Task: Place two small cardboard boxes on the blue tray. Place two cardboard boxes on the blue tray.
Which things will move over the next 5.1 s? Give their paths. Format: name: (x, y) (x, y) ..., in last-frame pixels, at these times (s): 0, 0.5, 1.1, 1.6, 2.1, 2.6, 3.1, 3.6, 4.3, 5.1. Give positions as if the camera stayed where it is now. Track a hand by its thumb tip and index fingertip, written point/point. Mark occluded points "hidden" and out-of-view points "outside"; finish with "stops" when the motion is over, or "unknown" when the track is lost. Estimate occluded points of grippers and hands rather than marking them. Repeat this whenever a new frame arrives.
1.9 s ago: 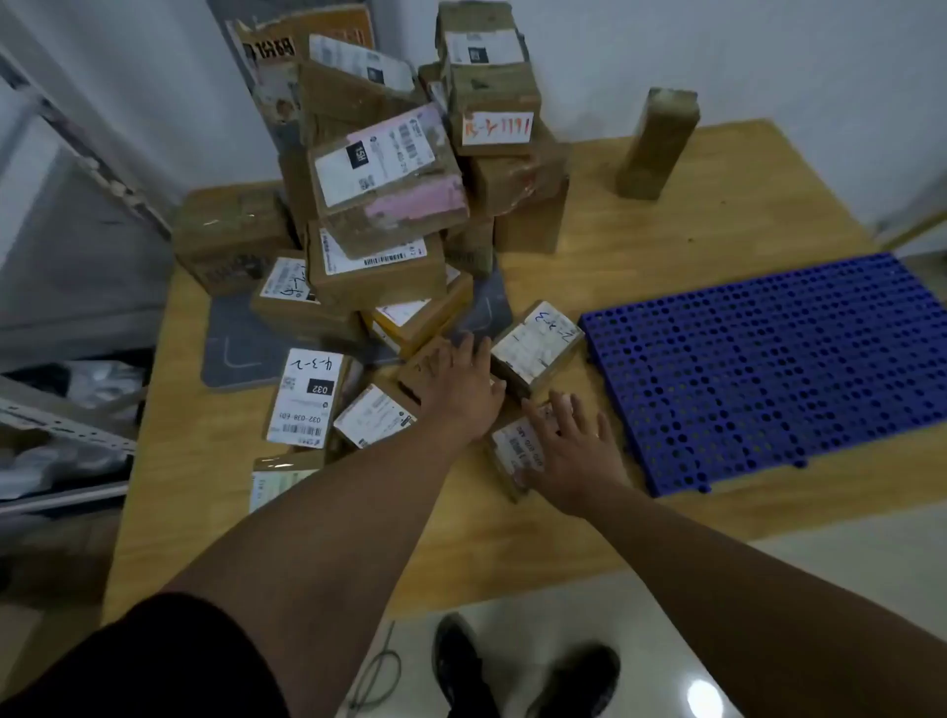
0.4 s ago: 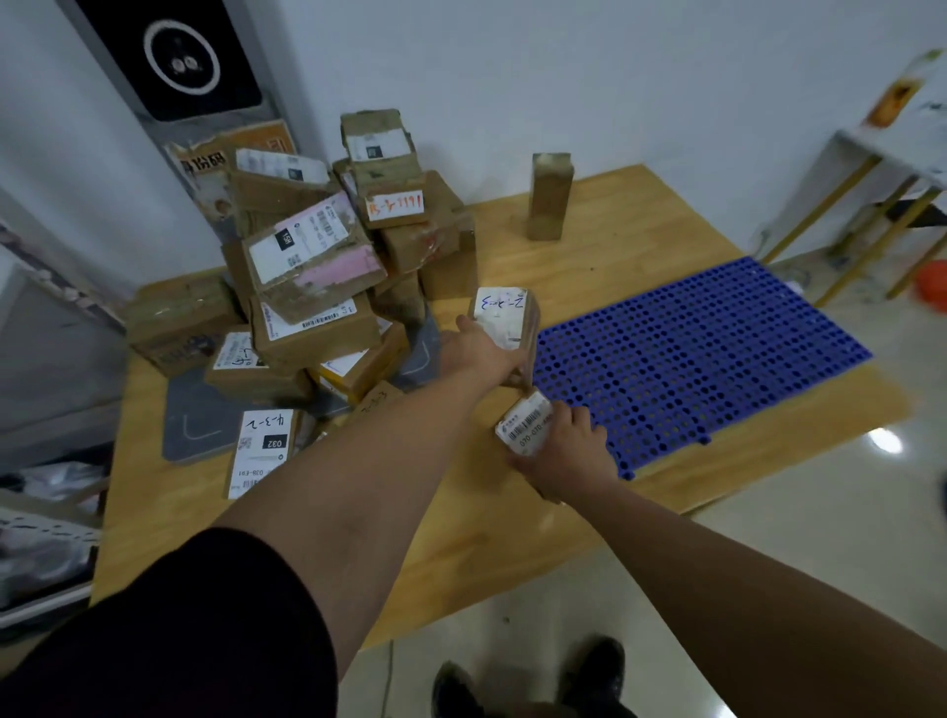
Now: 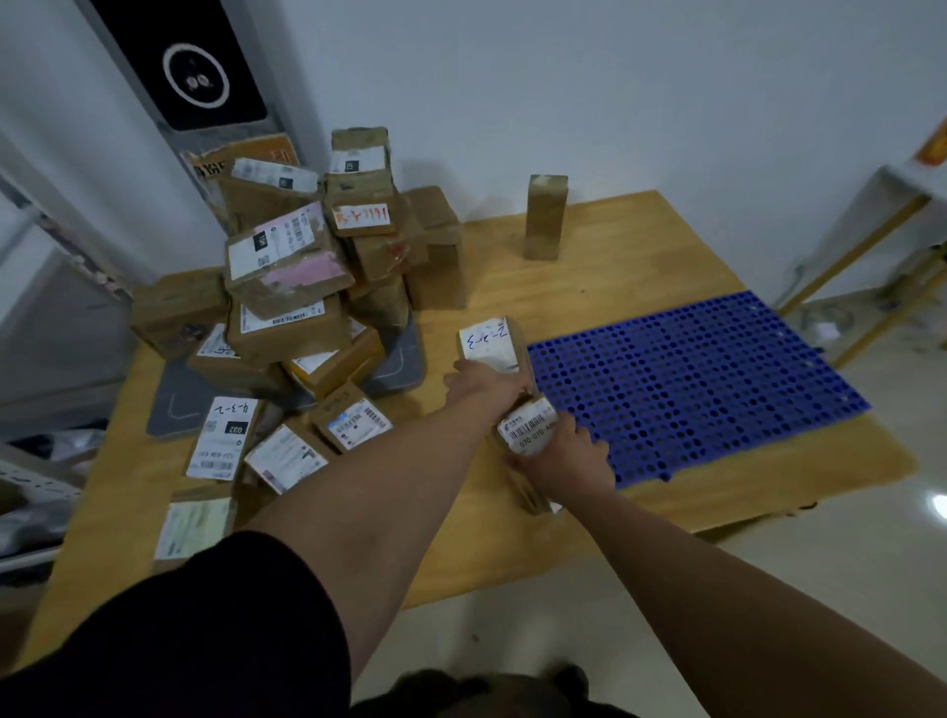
small box with blue handwriting on white label: (493, 351) (512, 367) (522, 367) stops
small box with 070 label: (531, 441) (558, 443) (552, 442) stops
small box with white barcode label: (287, 459) (287, 459) (287, 459) (287, 459) (287, 459) (287, 459) (297, 461) (312, 452) (320, 458) (315, 405)
small brown box marked 2-3-3 with blue-patched label: (351, 419) (351, 419) (351, 419) (351, 419) (351, 419) (351, 419) (365, 426) (384, 425) (405, 432) (424, 390)
left hand: (535, 369)/(463, 367) (563, 381)/(484, 361) (537, 383)/(510, 352) (537, 392)/(486, 350) (506, 379)/(474, 365) (398, 435)/(372, 416) (290, 476)/(266, 460) (335, 472)/(301, 426) (338, 474)/(310, 424) (341, 397)/(299, 369)
right hand: (501, 451)/(560, 421) (535, 442)/(589, 426) (542, 424)/(585, 417) (537, 421)/(572, 426) (543, 410)/(573, 381) (465, 435)/(463, 391) (356, 464)/(356, 421) (346, 465)/(359, 425) (349, 461)/(395, 424) (367, 411)/(417, 361)

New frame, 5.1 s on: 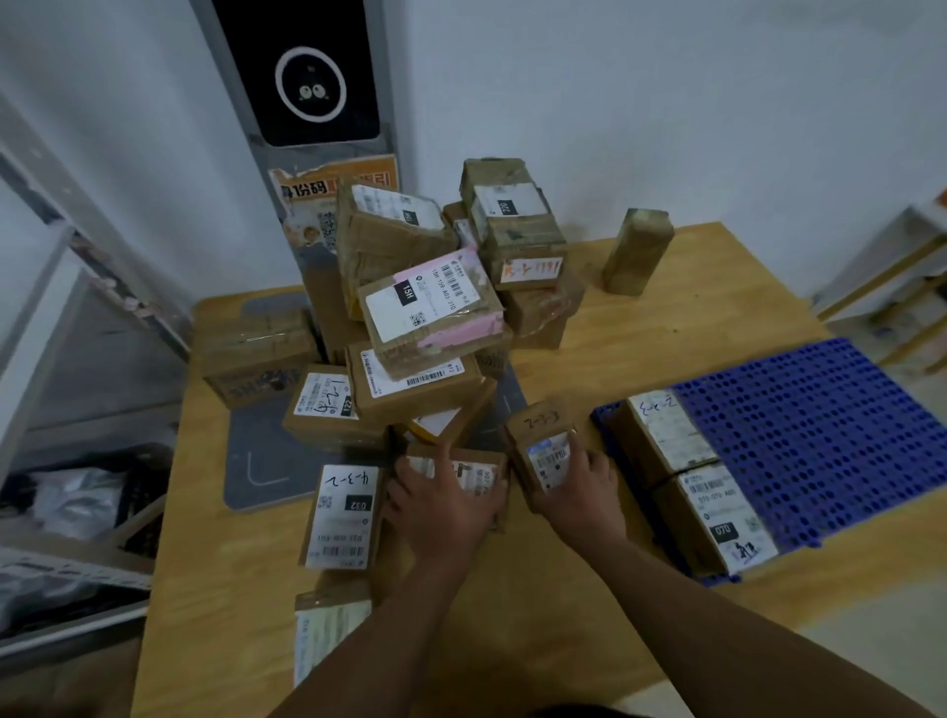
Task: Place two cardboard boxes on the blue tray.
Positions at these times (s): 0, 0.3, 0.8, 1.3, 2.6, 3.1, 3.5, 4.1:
small box with white barcode label: (457, 480) (471, 475) (603, 433) (762, 363) (714, 414) stops
small brown box marked 2-3-3 with blue-patched label: (546, 449) (557, 430) (698, 386) (832, 432) (755, 493) (763, 496) (779, 484) (787, 511)
left hand: (507, 479)/(441, 440) (523, 475)/(451, 437) (660, 431)/(576, 396) (815, 370)/(740, 317) (739, 419)/(717, 368) (744, 421)/(711, 374) (743, 451)/(705, 414) (507, 574)/(448, 551)
right hand: (531, 492)/(577, 431) (544, 471)/(593, 411) (697, 433)/(747, 375) (836, 472)/(881, 429) (778, 515)/(798, 481) (788, 510)/(816, 475) (790, 492)/(806, 451) (601, 579)/(575, 518)

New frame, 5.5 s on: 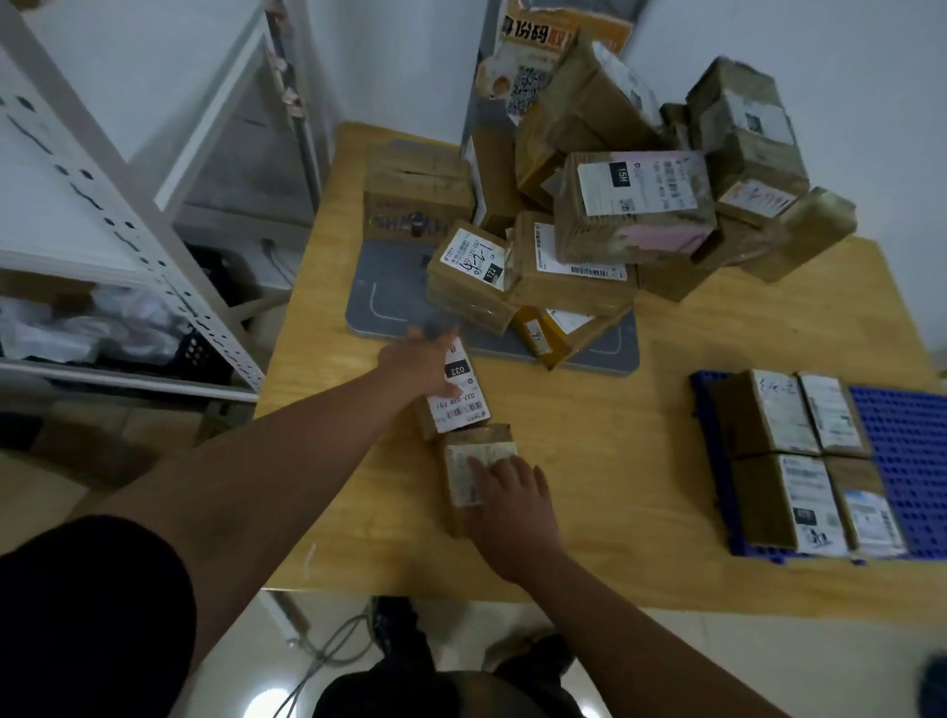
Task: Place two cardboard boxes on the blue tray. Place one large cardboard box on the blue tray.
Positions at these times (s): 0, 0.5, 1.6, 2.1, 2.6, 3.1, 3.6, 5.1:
small box marked 4-3-2 with 032 label: (453, 388) (442, 397) (791, 363) outside outside (884, 432) (885, 430) (885, 422)
small box with pale green label: (481, 474) (488, 470) (806, 437) outside outside (891, 494) (886, 492) (897, 495)
left hand: (461, 396)/(453, 321) (443, 456)/(464, 377) (794, 420)/(849, 349) (938, 429)/outside (921, 463)/outside (899, 449)/(920, 445) (889, 442)/(910, 407) (662, 345)/(640, 292)
right hand: (467, 502)/(475, 454) (466, 497)/(504, 454) (799, 477)/(850, 422) outside outside (907, 501)/(925, 486) (911, 505)/(929, 489) (743, 337)/(754, 288)

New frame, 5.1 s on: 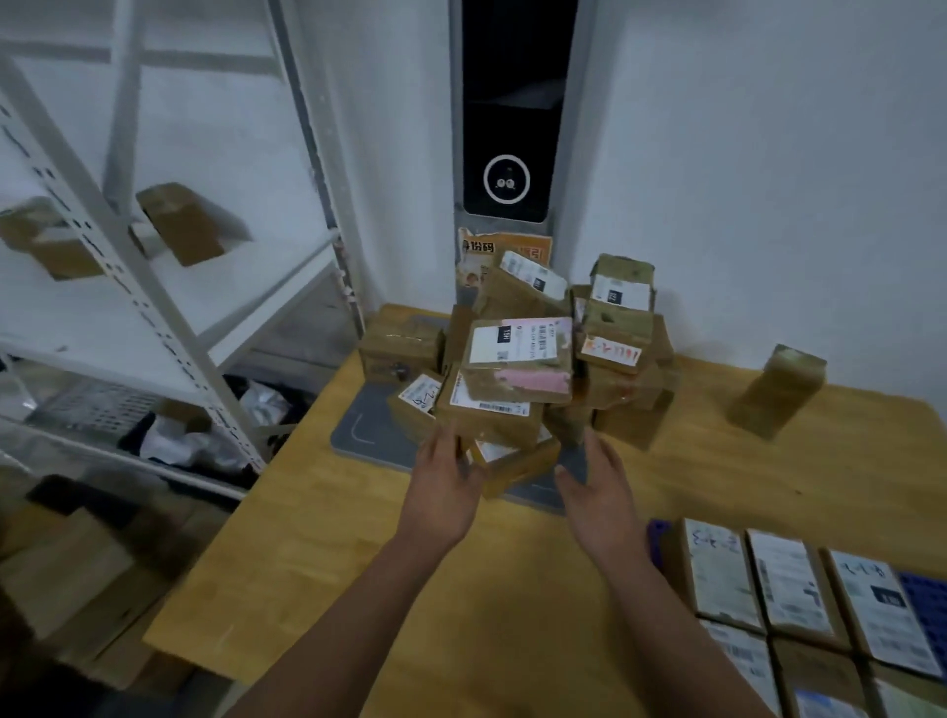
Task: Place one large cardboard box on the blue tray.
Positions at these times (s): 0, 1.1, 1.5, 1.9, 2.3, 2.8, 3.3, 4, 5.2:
large box with pink and white 15H label: (518, 357) (523, 357) (502, 360) (492, 380) (528, 402) (786, 505) (614, 532) (536, 530) outside
medium brown box with wide white label: (490, 409) (500, 420) (487, 427) (477, 441) (510, 467) (721, 575) (584, 611) (532, 594) (541, 572)
left hand: (479, 459)/(466, 416) (451, 322)/(467, 342) (446, 341)/(464, 356) (428, 357)/(437, 352) (469, 380)/(473, 371) (763, 511)/(748, 479) (525, 556)/(528, 533) (476, 524)/(504, 532) outside
right hand: (557, 459)/(583, 420) (559, 372)/(539, 376) (556, 371)/(530, 388) (529, 388)/(518, 397) (569, 416)/(570, 420) (872, 538)/(823, 536) (694, 561)/(668, 562) (582, 520)/(572, 516) outside

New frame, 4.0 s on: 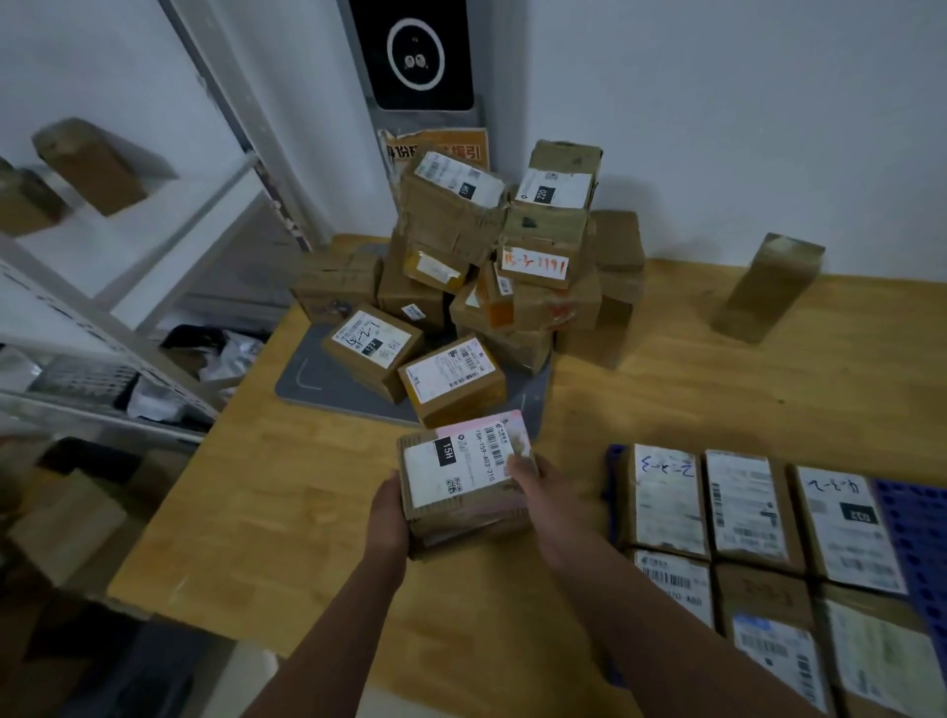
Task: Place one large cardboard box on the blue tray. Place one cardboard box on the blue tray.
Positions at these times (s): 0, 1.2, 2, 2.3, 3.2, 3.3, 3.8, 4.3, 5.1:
large box with pink and white 15H label: (468, 471) outside outside outside outside stops
medium brown box with wide white label: (471, 533) (477, 511) (477, 511) (477, 511) (477, 511) (477, 511) (466, 505) (468, 504) (545, 419)
left hand: (397, 471)/(430, 477) outside (943, 624)/(884, 542) (929, 621)/(882, 542) (880, 600)/(837, 523) (822, 588)/(776, 513) (481, 519)/(454, 485) (417, 497)/(387, 471) (490, 425)/(461, 405)
right hand: (509, 459)/(502, 455) outside outside outside (927, 554)/outside (876, 549)/(892, 486) (558, 491)/(568, 432) (489, 503)/(517, 459) (580, 407)/(611, 382)

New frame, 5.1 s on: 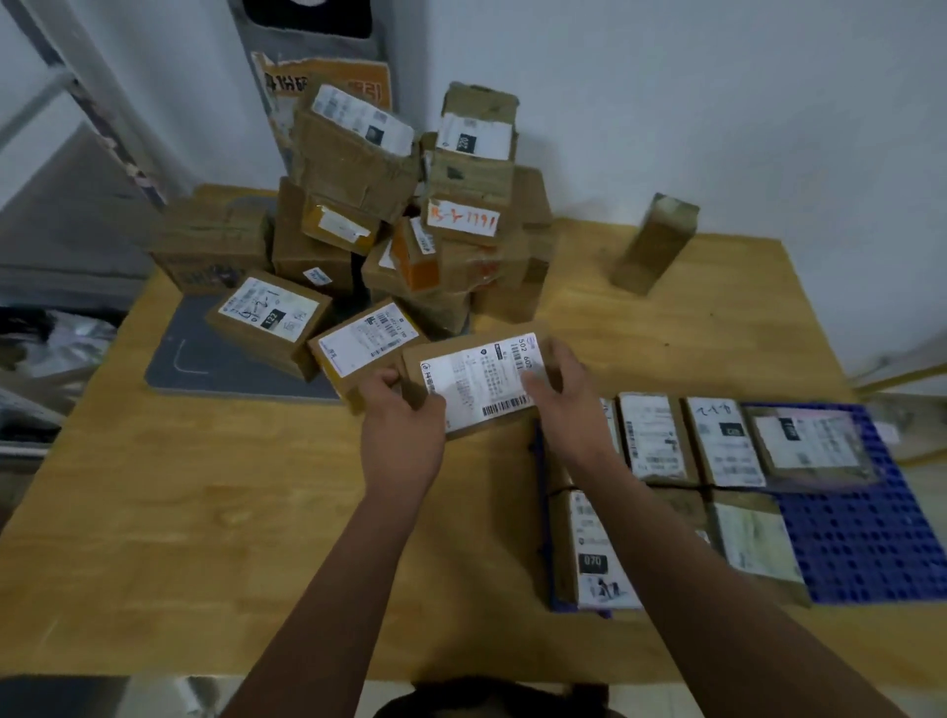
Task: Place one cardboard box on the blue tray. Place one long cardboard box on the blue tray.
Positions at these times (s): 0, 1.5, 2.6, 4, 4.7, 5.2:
medium brown box with wide white label: (479, 380) (832, 533) (820, 534) hidden hidden hidden
long olive box with red handwritten sticker: (472, 158) (472, 158) (472, 158) (473, 162) (291, 282) (305, 292)
long brown box with torn label and red stamp: (481, 252) (481, 252) (481, 252) (492, 257) (469, 215) (475, 219)
left hand: (430, 392)/(397, 374) (859, 571)/(834, 532) (779, 546)/(741, 495) (436, 164)/(424, 200) (273, 331)/(270, 329) (301, 341)/(290, 345)
right hand: (520, 364)/(542, 338) (899, 536)/(908, 523) (878, 506)/(897, 485) (529, 206)/(519, 225) (480, 232)/(481, 246) (494, 238)/(489, 246)

